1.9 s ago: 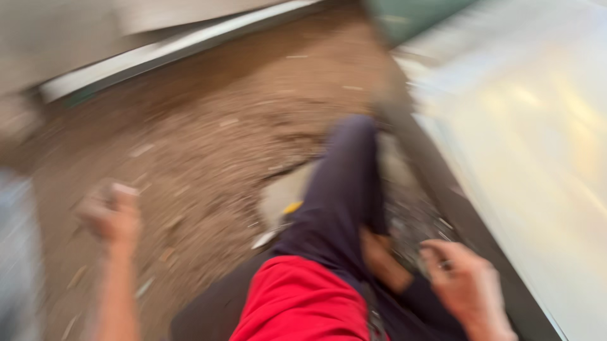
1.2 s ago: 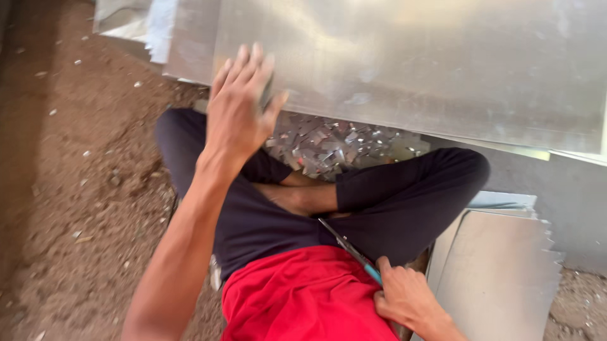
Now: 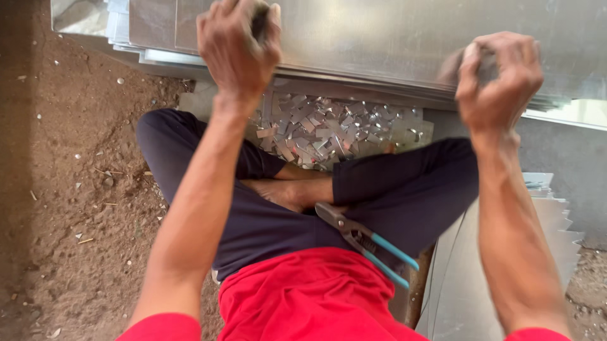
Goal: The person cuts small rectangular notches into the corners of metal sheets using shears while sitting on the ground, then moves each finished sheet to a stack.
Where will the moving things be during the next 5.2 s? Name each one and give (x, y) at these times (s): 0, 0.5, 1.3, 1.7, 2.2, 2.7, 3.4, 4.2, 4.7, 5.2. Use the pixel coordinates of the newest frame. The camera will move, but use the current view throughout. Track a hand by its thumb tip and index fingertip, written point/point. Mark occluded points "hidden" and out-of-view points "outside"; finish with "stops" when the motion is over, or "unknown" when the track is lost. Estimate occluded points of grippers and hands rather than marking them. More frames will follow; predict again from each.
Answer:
teal-handled metal shears: (360, 239) (361, 228) (366, 216) (423, 235) (328, 191) (316, 173) (322, 180) (393, 209) (391, 197) (403, 203)
large shiny metal sheet: (370, 40) (385, 47) (385, 47) (356, 21) (304, 36) (285, 44) (301, 48) (292, 78) (310, 81) (319, 69)
left hand: (274, 6)/(265, 10) (304, 131)/(300, 123) (333, 191)/(329, 181) (243, 130)/(255, 132) (272, 134)/(280, 131) (265, 127)/(273, 123) (255, 62)/(262, 103) (377, 144)/(376, 139) (381, 155)/(380, 146) (388, 134)/(374, 108)
right hand: (475, 64)/(473, 64) (384, 269)/(392, 242) (352, 271)/(346, 264) (374, 242)/(373, 232) (341, 242)/(326, 214) (321, 219)/(310, 196) (332, 227)/(328, 224) (376, 251)/(367, 215) (374, 239)/(371, 199) (400, 241)/(410, 226)

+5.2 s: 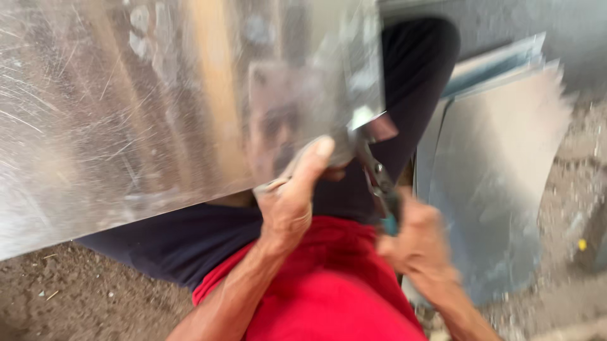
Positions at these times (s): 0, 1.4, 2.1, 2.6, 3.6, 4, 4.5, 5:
teal-handled metal shears: (377, 180) (416, 244) (387, 227) (511, 223) (280, 183) (290, 181) (338, 194) (384, 159)
large shiny metal sheet: (185, 104) (165, 31) (165, 31) (194, 64) (228, 25) (225, 34) (256, 43) (232, 42)
left hand: (324, 146)/(296, 110) (392, 213)/(366, 238) (352, 195)/(379, 204) (90, 188)/(103, 175) (192, 161)/(200, 150) (192, 161)/(200, 152) (181, 113)/(212, 145) (366, 100)/(371, 91)
right hand: (386, 227)/(392, 204) (411, 229)/(408, 210) (383, 297)/(367, 232) (438, 243)/(428, 209) (300, 259)/(276, 215) (308, 240)/(300, 227) (367, 238)/(356, 227) (361, 221)/(353, 175)

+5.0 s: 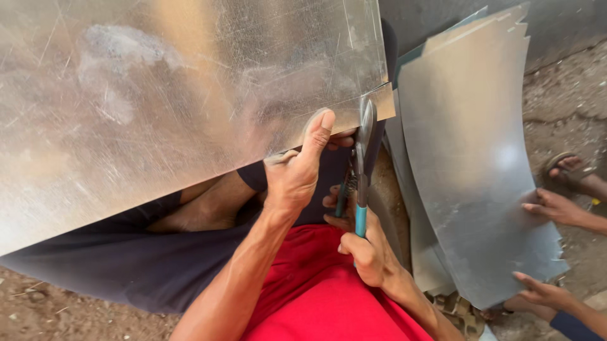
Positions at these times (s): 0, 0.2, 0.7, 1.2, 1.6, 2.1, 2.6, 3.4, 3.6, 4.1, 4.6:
teal-handled metal shears: (360, 170) (362, 167) (381, 162) (377, 174) (322, 171) (207, 221) (226, 212) (345, 182) (344, 162) (345, 164) (378, 158)
large shiny metal sheet: (185, 95) (179, 94) (160, 102) (122, 105) (185, 50) (98, 120) (99, 126) (132, 106) (157, 96) (159, 100) (132, 99)
left hand: (327, 123)/(331, 111) (328, 123)/(332, 112) (311, 118)/(322, 110) outside (188, 138)/(200, 129) (93, 241)/(97, 225) (93, 235)/(102, 222) (288, 118)/(298, 109) (302, 112)/(309, 102) (310, 118)/(312, 104) (339, 114)/(330, 101)
right hand: (349, 238)/(335, 191) (350, 236)/(336, 193) (396, 204)/(402, 186) (377, 216)/(376, 211) (340, 229)/(327, 223) (245, 287)/(216, 241) (256, 260)/(251, 253) (342, 243)/(320, 202) (337, 234)/(318, 189) (332, 212)/(334, 208) (379, 206)/(379, 201)

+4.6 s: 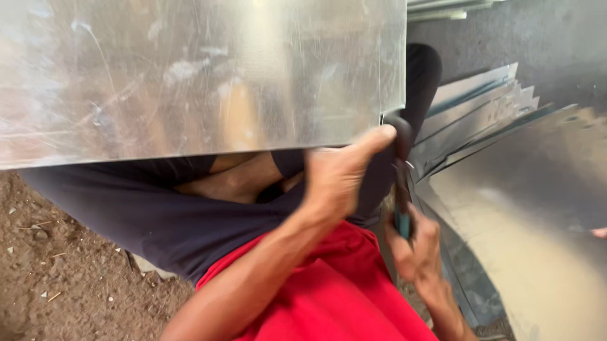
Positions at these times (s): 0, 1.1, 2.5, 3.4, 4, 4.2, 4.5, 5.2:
teal-handled metal shears: (401, 182) (295, 185) (381, 172) (391, 181) (362, 166) (341, 180) (274, 229) (259, 202)
large shiny metal sheet: (199, 78) (345, 38) (234, 71) (194, 42) (181, 14) (156, 92) (56, 254) (13, 264)
left hand: (384, 131)/(375, 119) (220, 157)/(227, 149) (373, 119)/(373, 108) (373, 114)/(375, 106) (37, 160)/(66, 157) outside/(12, 266) outside outside
right hand: (393, 228)/(394, 224) (308, 258)/(289, 215) (360, 232)/(353, 188) (394, 220)/(392, 210) (369, 217)/(361, 205) (359, 225)/(343, 215) (303, 260)/(290, 255) (289, 237)/(280, 232)

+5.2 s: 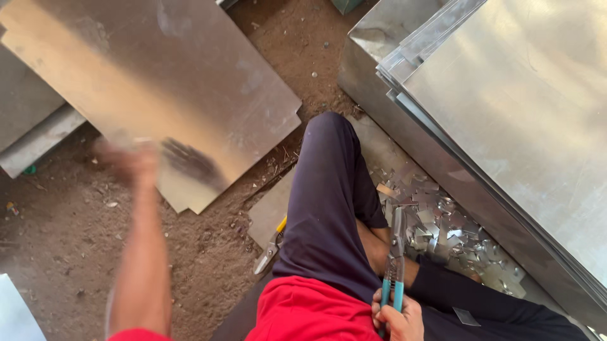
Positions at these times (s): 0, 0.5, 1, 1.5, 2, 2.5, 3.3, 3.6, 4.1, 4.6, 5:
teal-handled metal shears: (395, 265) (430, 273) (435, 269) (440, 245) (442, 253) (468, 308) (487, 319) (486, 336) (470, 334) (449, 256) (450, 259)
large shiny metal sheet: (526, 109) (526, 109) (589, 192) (554, 218) (548, 221) (468, 165) (440, 162) (437, 154) (435, 140) (569, 248) (559, 250)
left hand: (147, 139)/(134, 134) (450, 112)/(443, 77) (454, 178)/(453, 177) (454, 179)/(454, 183) (461, 177)/(450, 183) (494, 194)/(478, 211) (537, 283)/(534, 281) (559, 279)/(545, 286) (392, 82)/(390, 77) (468, 193)/(469, 196) (472, 195)/(472, 198)
right hand: (381, 307)/(375, 295) (408, 306)/(406, 293) (418, 318)/(406, 282) (422, 291)/(415, 255) (425, 289)/(421, 280) outside/(441, 319) (451, 333)/(447, 321) outside outside (425, 302)/(416, 265) (426, 296)/(420, 280)

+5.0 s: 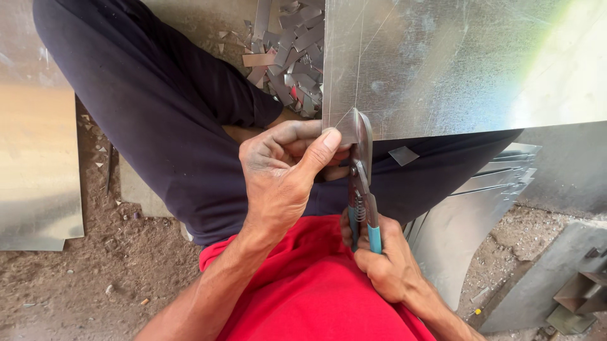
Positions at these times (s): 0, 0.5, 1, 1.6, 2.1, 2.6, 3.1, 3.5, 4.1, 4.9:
teal-handled metal shears: (362, 185) (381, 197) (436, 191) (440, 188) (468, 206) (422, 187) (315, 171) (319, 167) (338, 173) (435, 178)
large shiny metal sheet: (460, 66) (514, 68) (380, 42) (376, 53) (354, 24) (353, 1) (378, 31) (351, 38) (414, 29) (350, 69)
left hand: (332, 135)/(337, 126) (376, 53)/(363, 94) (480, 132)/(476, 121) (472, 140)/(467, 127) (513, 140)/(492, 124) (217, 69)/(229, 67) (253, 127)/(256, 113) (252, 124)/(257, 113) (236, 27)/(258, 84) (450, 131)/(446, 118)
right hand: (360, 253)/(347, 231) (384, 249)/(378, 241) (409, 240)/(401, 197) (411, 229)/(406, 218) (439, 240)/(436, 231) (400, 232)/(391, 228) (334, 253)/(303, 203) (327, 242)/(308, 204) (354, 224)/(353, 217) (417, 241)/(405, 194)

